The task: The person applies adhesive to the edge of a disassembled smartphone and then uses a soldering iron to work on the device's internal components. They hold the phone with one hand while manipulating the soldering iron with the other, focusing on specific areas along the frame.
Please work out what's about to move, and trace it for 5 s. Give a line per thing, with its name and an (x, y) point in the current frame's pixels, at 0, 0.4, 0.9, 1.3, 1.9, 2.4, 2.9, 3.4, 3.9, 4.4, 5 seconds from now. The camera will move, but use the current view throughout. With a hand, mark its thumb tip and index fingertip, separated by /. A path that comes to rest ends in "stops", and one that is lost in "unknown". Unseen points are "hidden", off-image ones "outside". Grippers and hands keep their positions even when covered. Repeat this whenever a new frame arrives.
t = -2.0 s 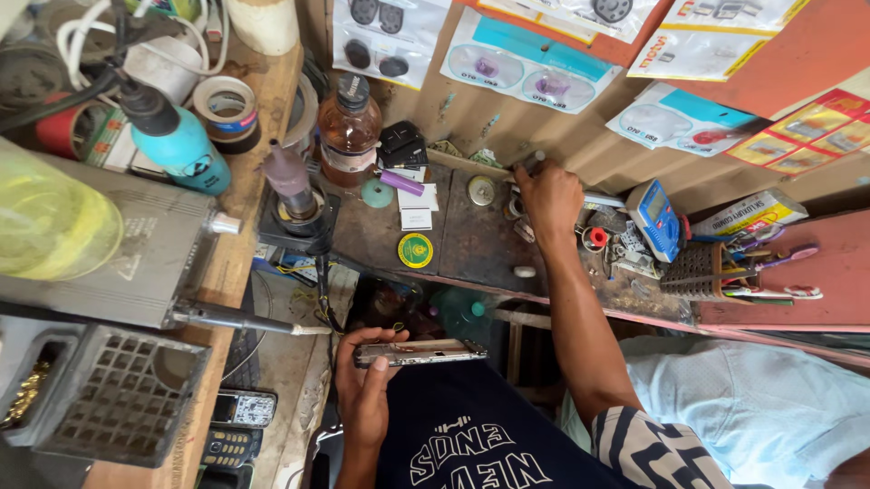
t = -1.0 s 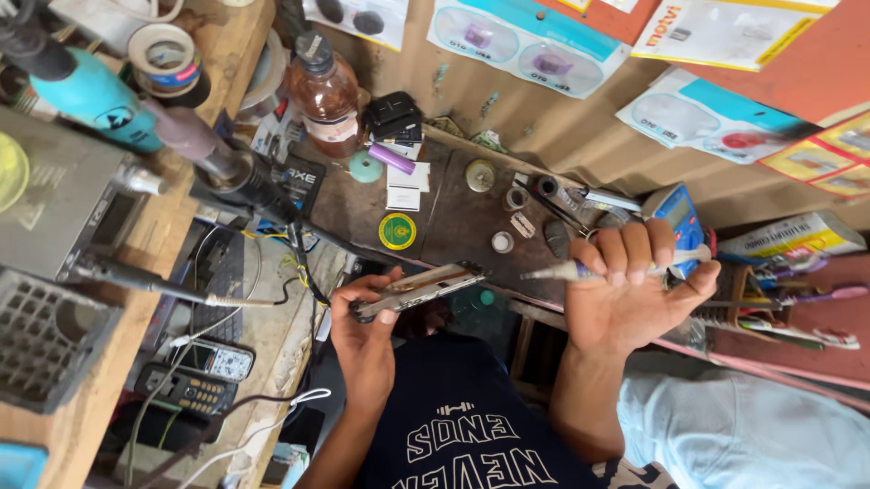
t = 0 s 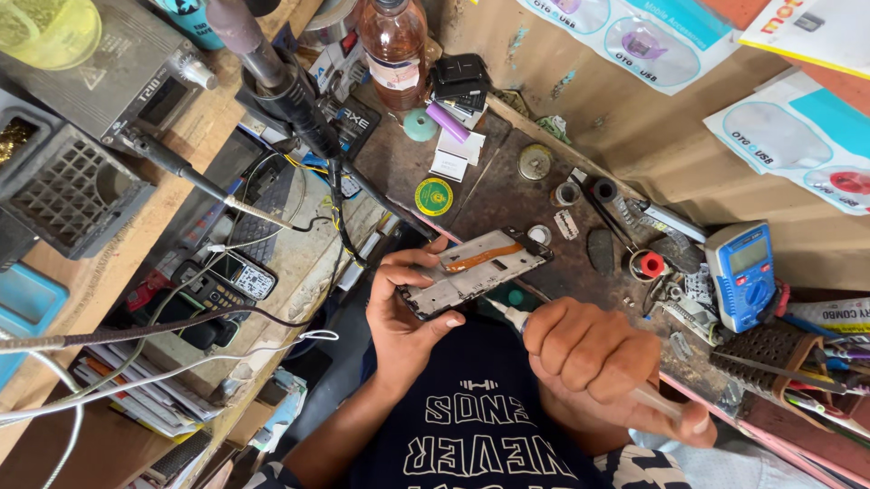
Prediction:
disassembled smartphone frame: (473, 273) (472, 270) (470, 271) (470, 272) (470, 270) (469, 268) (469, 267) (469, 266) (470, 267) (471, 269) (433, 262)
adhesive syringe: (598, 363) (592, 362) (588, 361) (587, 362) (583, 359) (582, 356) (587, 348) (587, 349) (587, 351) (602, 344) (700, 198)
left hand: (465, 318)/(426, 282) (465, 318)/(427, 281) (462, 319)/(425, 281) (461, 318)/(424, 281) (462, 317)/(424, 280) (462, 315)/(425, 278) (459, 311)/(423, 276) (457, 309)/(422, 275) (457, 310)/(424, 276) (453, 309)/(423, 276) (404, 287)/(385, 267)
right hand: (717, 429)/(603, 396) (704, 431)/(596, 395) (697, 427)/(592, 393) (702, 427)/(594, 394) (689, 421)/(589, 394) (689, 416)/(589, 390) (712, 406)/(597, 382) (708, 405)/(598, 382) (710, 409)/(595, 384) (732, 422)/(610, 385) (675, 192)/(700, 178)

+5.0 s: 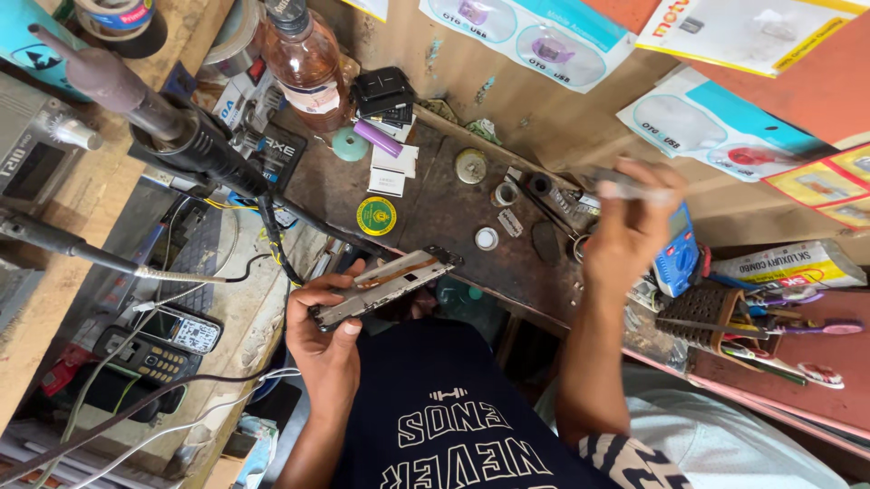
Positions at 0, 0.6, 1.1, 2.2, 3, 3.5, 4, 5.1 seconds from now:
disassembled smartphone frame: (386, 287) (370, 286) (377, 287) (351, 369) outside outside outside (330, 415)
adhesive syringe: (625, 187) (576, 169) (559, 157) (546, 165) stops
green-handled soldering iron: hidden hidden hidden outside hidden hidden hidden (444, 368)
left hand: (360, 318)/(336, 301) (346, 322)/(324, 304) (351, 322)/(330, 304) (328, 398)/(305, 374) outside outside outside (305, 379)/(284, 363)
right hand: (603, 182)/(622, 167) (572, 171)/(593, 157) (564, 168)/(588, 155) (332, 187)/(313, 146) unknown

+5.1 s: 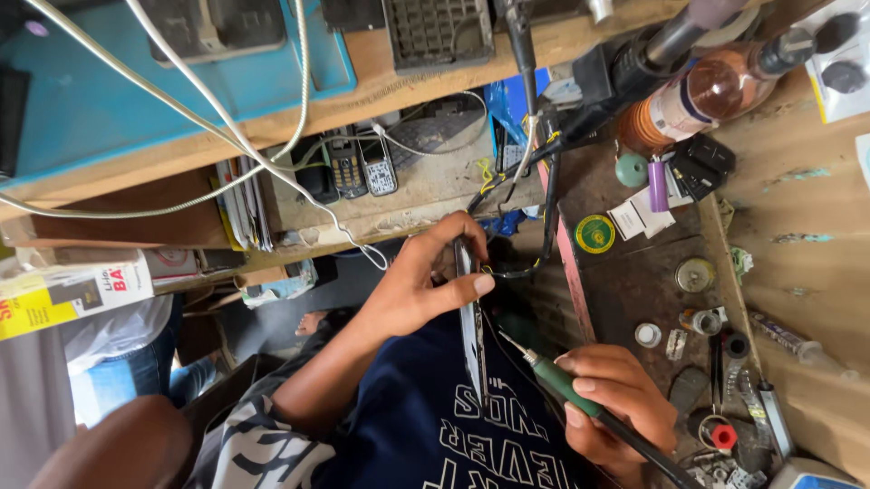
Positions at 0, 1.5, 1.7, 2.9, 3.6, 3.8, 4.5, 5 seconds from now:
disassembled smartphone frame: (472, 326) (488, 294) (488, 293) (398, 280) (397, 280) (398, 279) (403, 274) (439, 295)
green-handled soldering iron: (571, 387) (556, 368) (555, 367) outside outside outside (601, 221) (598, 261)
left hand: (487, 287)/(477, 261) (509, 262)/(488, 234) (508, 262)/(485, 233) (397, 233)/(382, 223) (394, 233)/(381, 220) (394, 232)/(380, 220) (397, 223)/(383, 211) (440, 242)/(425, 231)
right hand: (566, 399)/(585, 379) (554, 367)/(567, 354) (552, 365)/(565, 352) outside outside outside (614, 244)/(618, 200) (632, 270)/(600, 251)

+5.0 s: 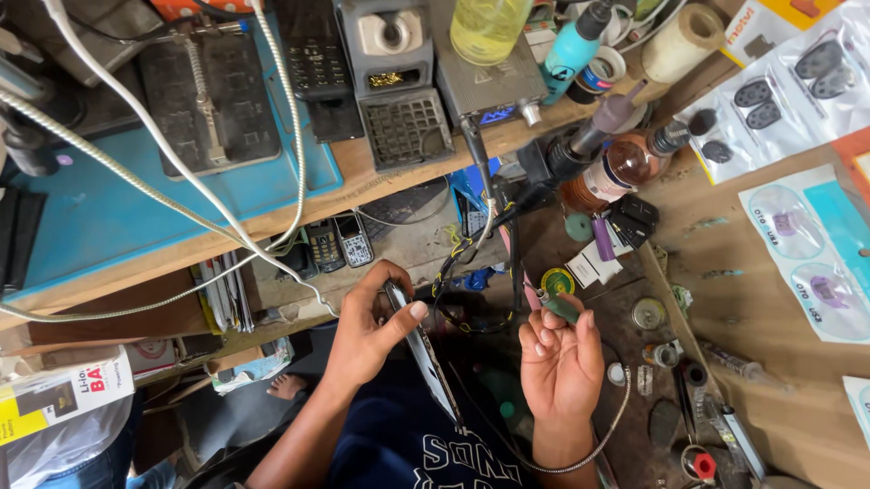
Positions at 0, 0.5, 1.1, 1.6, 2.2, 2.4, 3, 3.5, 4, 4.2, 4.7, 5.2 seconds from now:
green-handled soldering iron: (563, 310) (556, 379) (505, 409) (501, 413) (500, 410) stops
left hand: (422, 308)/(406, 298) (432, 312)/(417, 298) (442, 322)/(420, 302) (445, 327)/(419, 299) (445, 328)/(417, 299) (445, 327)/(417, 298) (444, 324)/(416, 299) (443, 324)/(415, 298) stops
right hand: (593, 315)/(563, 301) (575, 397)/(569, 364) (511, 420)/(514, 403) (507, 429)/(511, 410) (506, 424)/(509, 404) stops

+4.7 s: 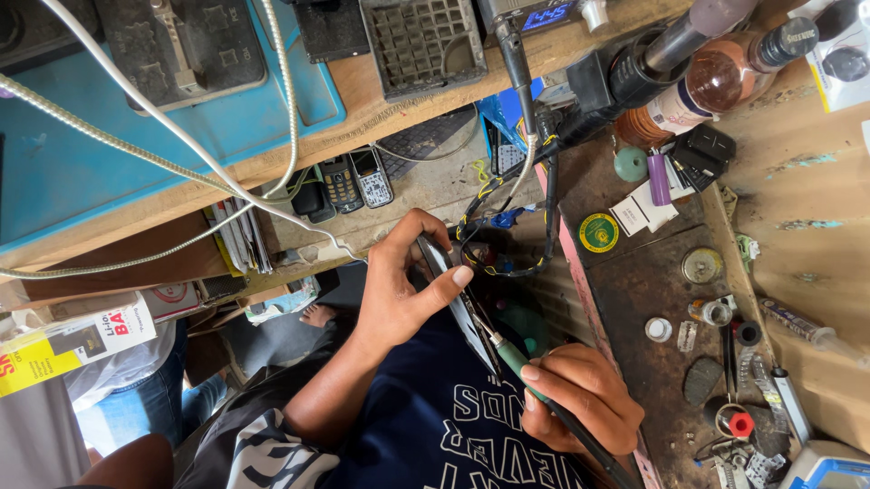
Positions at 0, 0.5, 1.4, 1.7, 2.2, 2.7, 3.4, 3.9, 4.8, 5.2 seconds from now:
disassembled smartphone frame: (461, 308) (461, 308) (461, 309) (461, 309) (462, 307) (461, 314) (429, 357) stops
green-handled soldering iron: (526, 371) (526, 371) (526, 373) (526, 372) (527, 370) (554, 363) (572, 361) (565, 359) (559, 348) (560, 345)
left hand: (465, 272)/(442, 249) (467, 272)/(443, 249) (467, 275)/(445, 250) (467, 274)/(445, 249) (466, 272)/(446, 250) (471, 275)/(452, 251) (505, 314)/(500, 287) (511, 320)/(505, 302) stops
right hand: (531, 383)/(536, 364) (532, 383)/(536, 365) (530, 386)/(536, 369) (532, 386)/(537, 368) (531, 384)/(536, 365) (558, 386)/(570, 359) (598, 372)/(585, 343) (591, 368)/(577, 338) (585, 355)/(570, 329) (586, 350)/(570, 328)

